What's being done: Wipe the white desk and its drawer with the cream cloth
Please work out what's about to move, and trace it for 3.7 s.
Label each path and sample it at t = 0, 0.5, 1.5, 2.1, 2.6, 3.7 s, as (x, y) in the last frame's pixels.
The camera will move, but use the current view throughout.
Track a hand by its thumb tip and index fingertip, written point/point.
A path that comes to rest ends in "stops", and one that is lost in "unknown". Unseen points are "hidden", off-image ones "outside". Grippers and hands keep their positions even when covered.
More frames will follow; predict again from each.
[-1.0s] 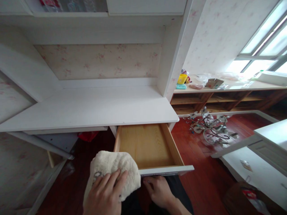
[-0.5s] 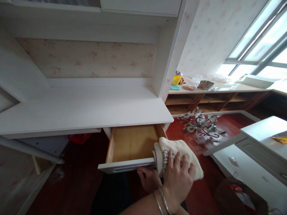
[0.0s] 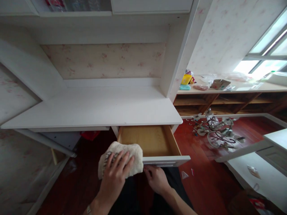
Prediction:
cream cloth with gray pattern: (122, 159) (95, 181) (120, 144) (128, 130) (163, 131) (133, 131)
white-fronted wooden desk drawer: (150, 148) (147, 145) (142, 126) stops
left hand: (123, 169)/(136, 158) (94, 175)/(90, 172) (122, 141)/(119, 138) (128, 128)/(126, 127) (162, 129)/(162, 128) (132, 129)/(130, 127)
right hand: (146, 170)/(143, 170) (145, 158)/(143, 161) (152, 119)/(150, 121) (167, 108)/(168, 110) stops

